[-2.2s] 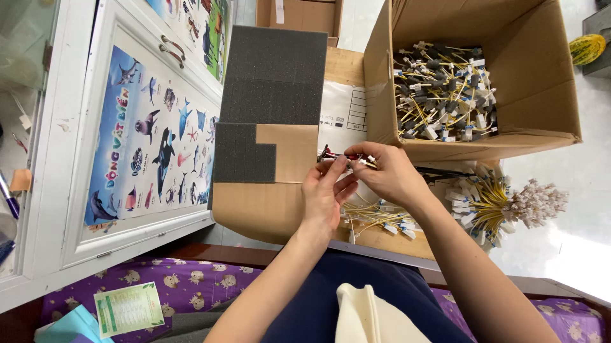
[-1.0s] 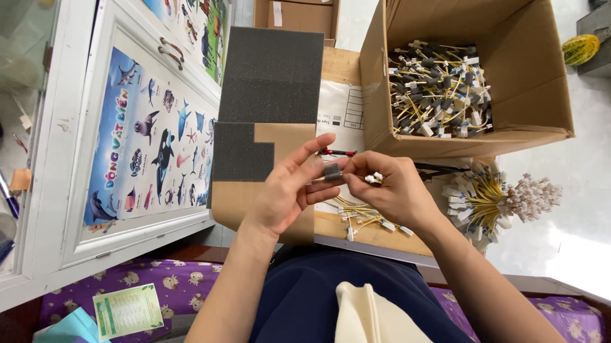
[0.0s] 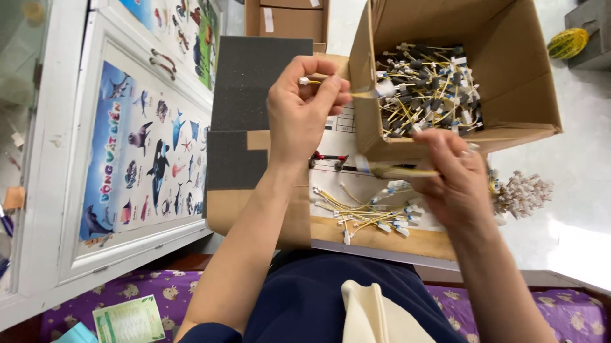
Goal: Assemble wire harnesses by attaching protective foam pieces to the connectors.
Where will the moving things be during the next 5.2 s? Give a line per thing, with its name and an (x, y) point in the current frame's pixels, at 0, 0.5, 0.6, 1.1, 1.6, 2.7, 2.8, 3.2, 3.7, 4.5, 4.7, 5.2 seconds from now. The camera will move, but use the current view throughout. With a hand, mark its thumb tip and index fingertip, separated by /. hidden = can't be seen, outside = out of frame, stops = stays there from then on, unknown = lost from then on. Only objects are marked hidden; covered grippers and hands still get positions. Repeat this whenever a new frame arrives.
yellow wire harness: (406, 172) (395, 170) (374, 161) (330, 154) (337, 157) (341, 155) (341, 155) (340, 158) (335, 156) (332, 176) stops
small gray foam piece: hidden hidden hidden hidden (255, 156) (327, 163) (328, 163) (329, 161) (320, 149) (316, 178) stops
left hand: (336, 75)/(337, 71) (401, 138)/(402, 116) (391, 175)/(397, 154) (301, 144)/(302, 140) (252, 172)/(258, 150) (321, 172)/(317, 169) (321, 172)/(318, 169) (319, 158)/(319, 160) (279, 146)/(331, 155) (287, 154)/(309, 141) (293, 156)/(306, 136) (309, 165)/(301, 132)
right hand: (441, 138)/(424, 139) (398, 171)/(391, 173) (379, 167)/(376, 166) (329, 155)/(334, 151) (335, 162)/(336, 154) (343, 159)/(343, 150) (342, 159)/(343, 150) (339, 163)/(342, 150) (339, 155)/(342, 155) (334, 178)/(332, 171) (332, 181)/(332, 174) (335, 183)/(335, 176)

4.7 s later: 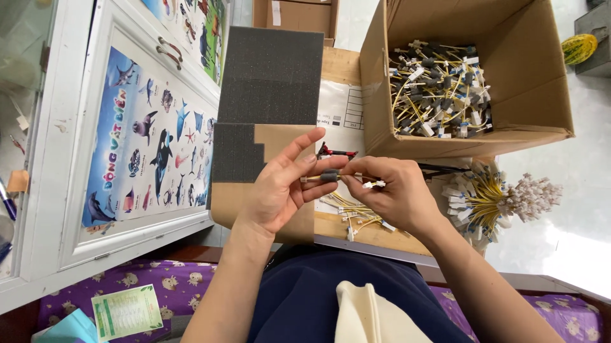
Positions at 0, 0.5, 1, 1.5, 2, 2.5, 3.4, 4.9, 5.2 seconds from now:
yellow wire harness: (345, 175) (348, 177) (354, 175) (380, 95) hidden hidden hidden hidden hidden
yellow wire harness: hidden hidden hidden (397, 190) (379, 172) (345, 149) stops
small gray foam piece: (329, 176) (330, 177) (344, 177) (363, 95) hidden hidden hidden hidden hidden
small gray foam piece: hidden hidden hidden hidden hidden hidden (244, 129) (345, 171) (341, 169)
left hand: (308, 153)/(321, 133) (325, 163)/(317, 129) (337, 176)/(322, 127) (357, 91)/(355, 70) (372, 179)/(378, 166) (316, 141)/(316, 138) (243, 132)/(242, 123) (342, 179)/(349, 165) (346, 178)/(345, 157)
right hand: (346, 180)/(346, 173) (349, 182)/(349, 175) (358, 175)/(356, 179) (394, 176)/(366, 165) (367, 175)/(354, 177) (345, 156)/(344, 147) (345, 160)/(344, 151) (348, 162)/(344, 142) (351, 163)/(343, 138)

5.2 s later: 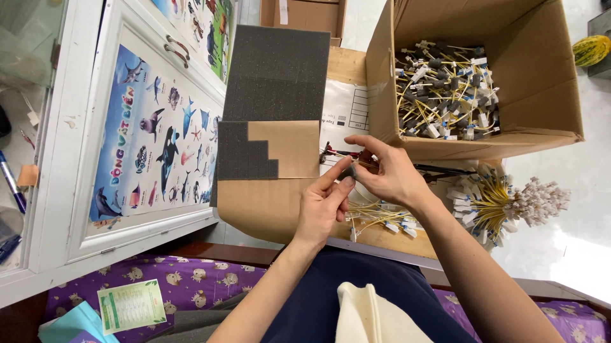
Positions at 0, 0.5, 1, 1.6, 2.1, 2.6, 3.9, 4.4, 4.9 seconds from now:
yellow wire harness: (353, 155) (351, 154) (353, 156) (358, 158) (351, 175) (350, 183) hidden hidden hidden
yellow wire harness: hidden hidden hidden hidden hidden hidden (376, 181) (347, 153) (347, 156)
small gray foam piece: (347, 172) (345, 166) (345, 161) (347, 158) (340, 175) (340, 181) hidden hidden hidden
left hand: (351, 181)/(351, 160) (342, 170)/(344, 168) (340, 162)/(343, 164) (310, 152)/(349, 174) (341, 185)/(338, 144) (317, 165)/(327, 139) (386, 185)/(390, 170) (323, 141)/(325, 141) (249, 138)/(230, 127)
right hand: (356, 166)/(349, 141) (356, 160)/(353, 153) (355, 159)/(354, 151) (361, 155)/(363, 154) (355, 178)/(357, 178) (356, 186)/(358, 184) (368, 192)/(358, 179) (349, 158)/(350, 152) (350, 160)/(348, 153)

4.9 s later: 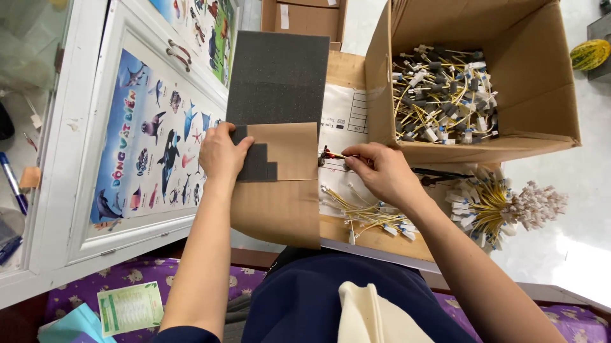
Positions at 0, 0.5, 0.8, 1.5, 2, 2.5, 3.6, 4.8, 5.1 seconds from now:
yellow wire harness: (346, 157) (348, 156) (347, 157) (347, 157) (347, 157) (346, 157) (350, 160) (350, 183) (356, 177)
small gray foam piece: (240, 134) (241, 133) (242, 131) (275, 157) (342, 173) (337, 171) (341, 162) (342, 183) (347, 177)
left hand: (250, 140)/(231, 129) (234, 135)/(235, 127) (243, 136)/(235, 128) (266, 147)/(277, 140) (335, 174)/(315, 141) (332, 176)/(298, 138) (311, 163)/(308, 159) (341, 200)/(331, 142) (341, 188)/(334, 147)
right hand: (348, 161)/(347, 154) (350, 160)/(348, 155) (349, 160)/(348, 155) (350, 161)/(348, 155) (352, 160)/(351, 153) (348, 164)/(345, 154) (351, 159)/(353, 153) (356, 181)/(355, 189) (362, 178)/(359, 183)

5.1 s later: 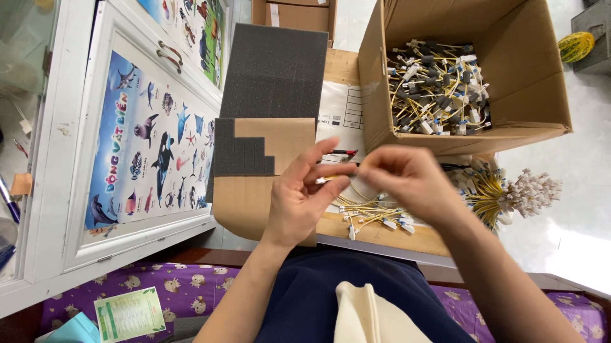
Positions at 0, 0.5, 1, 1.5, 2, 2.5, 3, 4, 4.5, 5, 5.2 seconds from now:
yellow wire harness: hidden (346, 201) (337, 150) (343, 154) (343, 152) (344, 151) (346, 150) (350, 155) (353, 172) (349, 173) (354, 172)
small gray foam piece: hidden hidden hidden (232, 129) (228, 123) (258, 137) (340, 161) (343, 162) (342, 173) (339, 171) (344, 173)
left hand: (343, 183)/(335, 142) (330, 202)/(327, 198) (318, 142)/(316, 137) (242, 130)/(225, 121) (225, 127)/(228, 116) (252, 136)/(258, 135) (336, 166)/(310, 140) (333, 158)/(306, 151) (311, 154)/(348, 164) (304, 149)/(329, 132) (343, 187)/(341, 132)
right hand: (363, 172)/(360, 178) (361, 210)/(356, 203) (339, 154)/(338, 146) (345, 157)/(343, 148) (345, 157)/(343, 147) (345, 156)/(345, 145) (351, 156)/(349, 148) (353, 162)/(354, 149) (357, 173)/(359, 167) (359, 184)/(353, 172) (359, 174)/(362, 176)

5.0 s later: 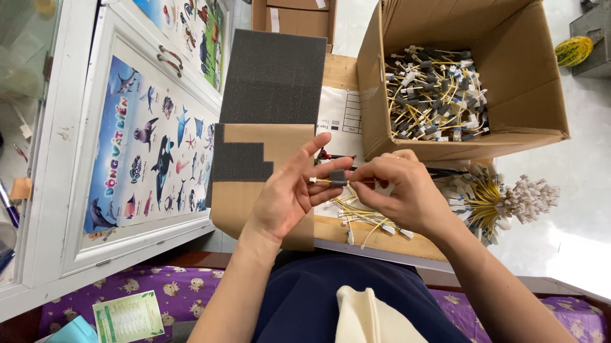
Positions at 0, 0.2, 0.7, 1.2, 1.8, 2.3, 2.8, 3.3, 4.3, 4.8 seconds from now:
yellow wire harness: (347, 179) (353, 178) (391, 135) hidden hidden hidden hidden hidden hidden hidden
yellow wire harness: hidden hidden hidden hidden (349, 190) (340, 156) stops
small gray foam piece: (337, 177) (342, 179) (376, 135) hidden hidden hidden hidden hidden hidden hidden
small gray foam piece: (220, 132) (220, 132) (220, 132) (220, 132) (220, 132) (220, 132) (223, 130) (220, 127) (283, 156) (329, 175)
left hand: (302, 155)/(327, 138) (341, 194)/(340, 138) (336, 179)/(332, 156) (336, 194)/(334, 191) (331, 186)/(330, 183) (291, 141)/(294, 140) (224, 137)/(214, 130) (214, 131)/(202, 114) (280, 165)/(284, 152) (328, 177)/(305, 139)
right hand: (357, 190)/(352, 179) (357, 180)/(360, 181) (405, 137)/(401, 137) (359, 195)/(345, 177) (367, 195)/(363, 188) (344, 158)/(345, 150) (344, 163)/(345, 153) (345, 163)/(346, 151) (351, 159)/(348, 150) (353, 168)/(352, 161)

